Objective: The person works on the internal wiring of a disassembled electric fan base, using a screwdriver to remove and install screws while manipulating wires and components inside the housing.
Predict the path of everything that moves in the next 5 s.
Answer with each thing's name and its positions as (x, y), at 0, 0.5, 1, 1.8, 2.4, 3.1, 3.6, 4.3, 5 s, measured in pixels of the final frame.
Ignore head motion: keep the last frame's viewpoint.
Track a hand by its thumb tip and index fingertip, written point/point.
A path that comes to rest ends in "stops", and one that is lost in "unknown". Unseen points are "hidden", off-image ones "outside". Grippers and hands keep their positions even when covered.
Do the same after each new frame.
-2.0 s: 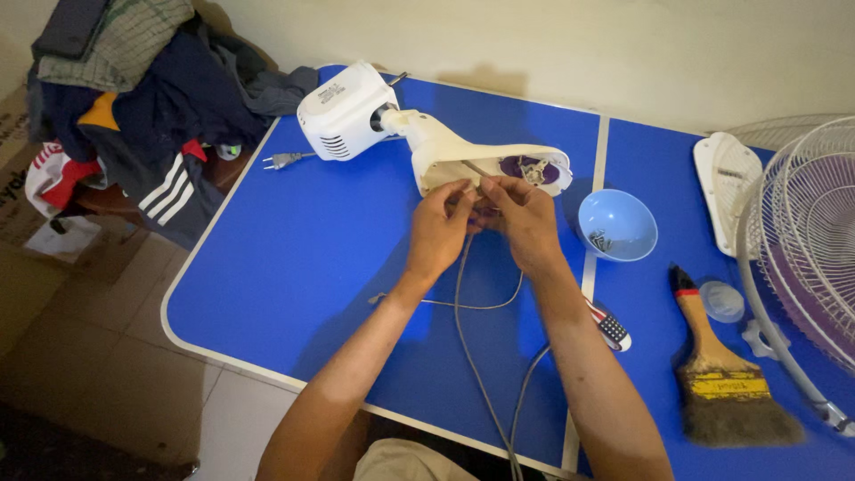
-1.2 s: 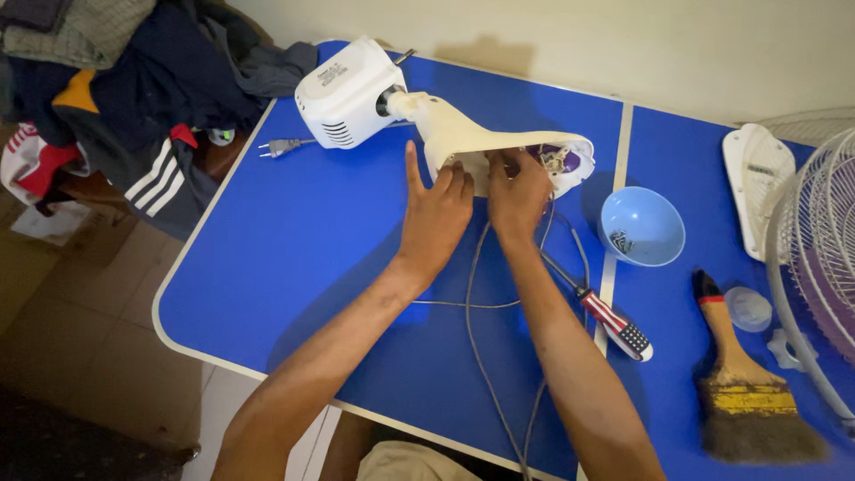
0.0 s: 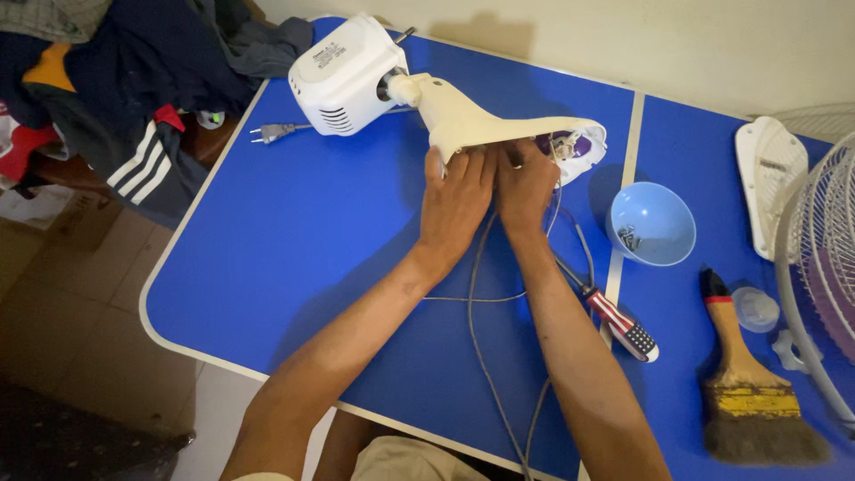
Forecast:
screwdriver with American flag handle: (605, 309) (605, 309) (605, 309) (605, 309) (600, 308) (593, 233) (549, 191) (525, 177) (526, 189)
right hand: (500, 145)/(505, 136) (496, 146)/(498, 136) (496, 141)/(501, 133) (507, 158)/(498, 137) (594, 322)/(631, 314) (588, 260)/(608, 236) (540, 209)/(552, 187) (519, 196)/(534, 187) (509, 218)/(540, 183)

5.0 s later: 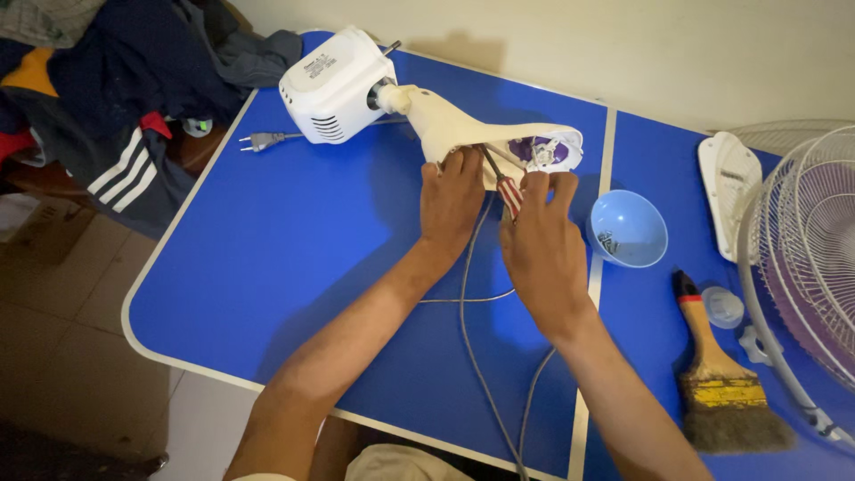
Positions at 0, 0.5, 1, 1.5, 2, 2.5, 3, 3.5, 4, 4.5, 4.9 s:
screwdriver with American flag handle: (509, 195) (508, 188) (515, 191) (513, 187) (519, 171) (514, 167) (502, 182) (520, 178) (533, 196) (522, 205) (516, 201)
right hand: (501, 218)/(529, 184) (506, 207)/(524, 178) (507, 208)/(533, 192) (506, 204)/(528, 184) (512, 189)/(530, 170) (519, 181)/(538, 186) (507, 192)/(521, 194) (517, 187)/(534, 193) (522, 198)/(529, 191) (513, 207)/(519, 193) (507, 202)/(515, 198)

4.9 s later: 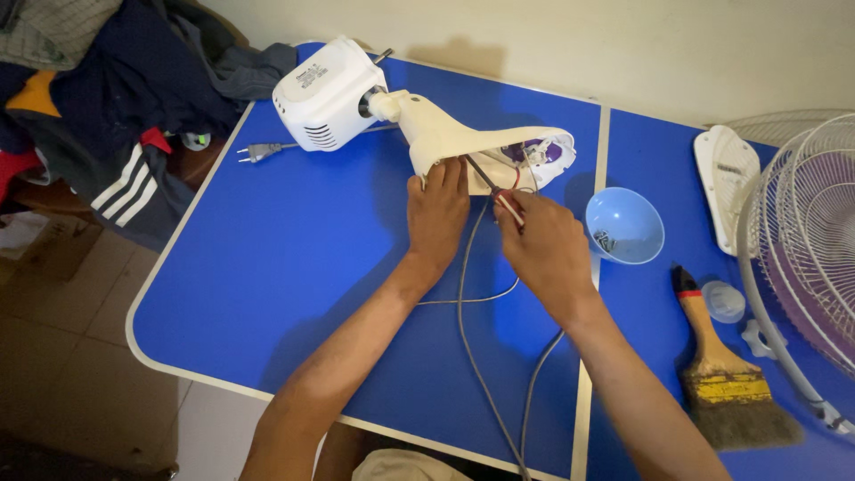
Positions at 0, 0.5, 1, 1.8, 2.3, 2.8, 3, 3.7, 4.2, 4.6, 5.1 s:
screwdriver with American flag handle: (508, 204) (503, 202) (521, 275) (549, 283) stops
left hand: (454, 193)/(456, 158) (463, 209)/(470, 185) (412, 178)/(392, 157) (445, 167)/(407, 126) (447, 167)/(412, 127) (449, 168)/(413, 128) stops
right hand: (499, 206)/(507, 202) (498, 205)/(505, 200) (513, 278)/(517, 266) (463, 149)/(478, 138) (469, 147)/(478, 142) (464, 143)/(473, 144) (463, 145)/(472, 145) (471, 163)/(476, 143) (462, 148)/(470, 144) stops

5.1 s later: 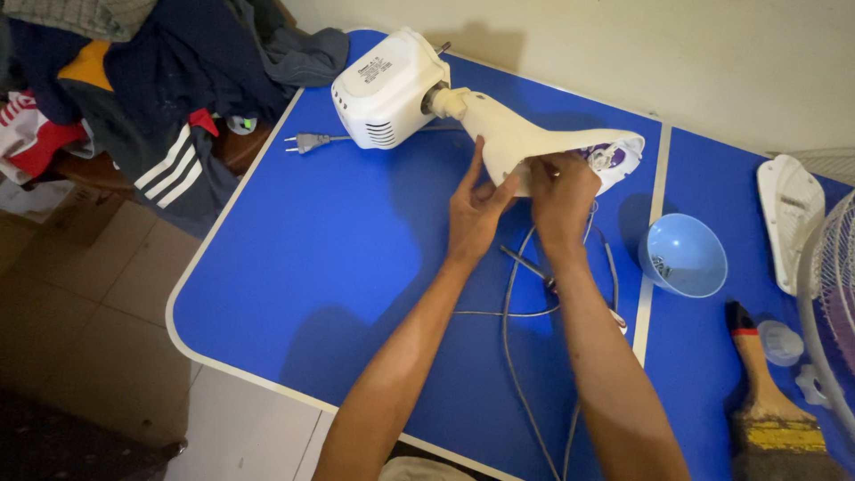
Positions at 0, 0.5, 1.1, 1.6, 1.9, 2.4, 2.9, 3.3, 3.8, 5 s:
screwdriver with American flag handle: (553, 286) (553, 286) (569, 298) (606, 295) (587, 238) (579, 227) (561, 205) (565, 204) (573, 202) (564, 215)
left hand: (513, 181)/(479, 140) (514, 181)/(482, 140) (520, 187)/(480, 140) (526, 194)/(484, 148) (525, 191)/(512, 162) (527, 192)/(520, 168) (523, 196)/(522, 178) stops
right hand: (534, 159)/(536, 153) (547, 180)/(542, 154) (561, 301)/(582, 283) (608, 316)/(617, 291) (587, 261)/(590, 216) (576, 246)/(583, 205) (560, 223)/(574, 195) (565, 217)/(589, 211) (575, 220)/(585, 199) (558, 246)/(584, 214)

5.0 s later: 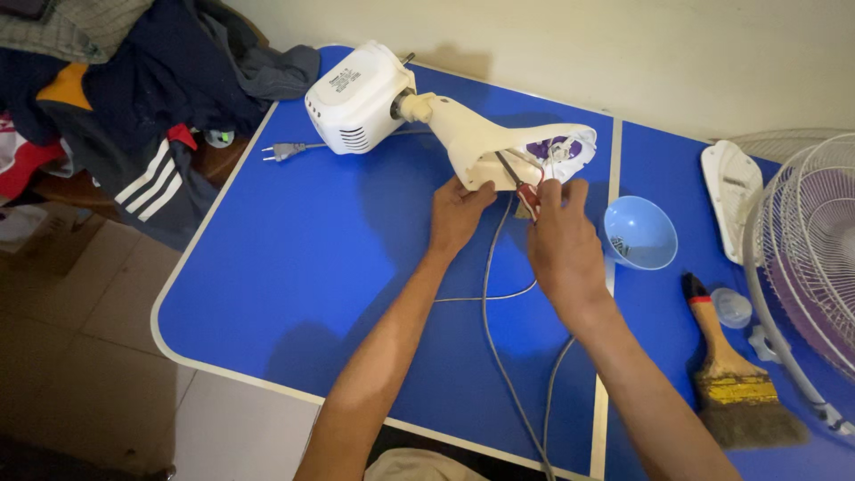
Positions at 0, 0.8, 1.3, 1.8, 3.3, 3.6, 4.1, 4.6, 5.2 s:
right hand: (524, 226)/(545, 195) (518, 201)/(523, 197) (519, 201)/(530, 188) (528, 209)/(531, 188) (511, 210)/(513, 196) (526, 205)/(533, 188) (515, 205)/(533, 187) (524, 195)/(530, 192) (510, 206)/(523, 197)

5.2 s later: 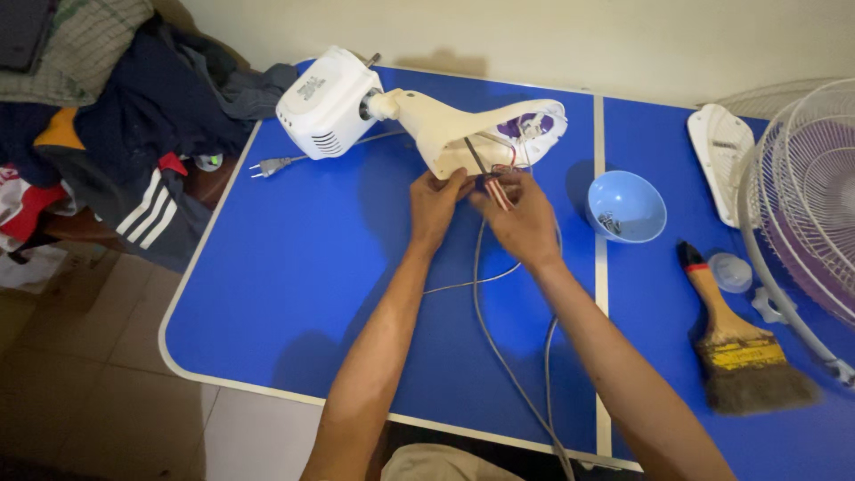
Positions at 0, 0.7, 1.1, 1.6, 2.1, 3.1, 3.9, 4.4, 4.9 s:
white fan motor and base housing: (432, 120) (428, 120) (429, 121) (430, 120) (429, 121) (415, 135) (418, 141) (413, 134) (413, 134)
screwdriver with American flag handle: (497, 192) (505, 182) (507, 173) (504, 168) (498, 171) (630, 299) (681, 293) stops
left hand: (462, 170)/(463, 163) (461, 166)/(461, 159) (465, 169)/(461, 156) (465, 171)/(462, 159) (460, 173)/(460, 165) (410, 174)/(412, 161) (435, 190)/(374, 180) (578, 222)/(577, 203) (596, 212)/(601, 188)
right hand: (483, 193)/(497, 183) (495, 180)/(498, 172) (496, 172)/(502, 163) (500, 172)/(506, 167) (496, 170)/(496, 173) (621, 306)/(626, 287) (587, 284)/(600, 261) (660, 209)/(667, 196) (638, 221)/(651, 196)

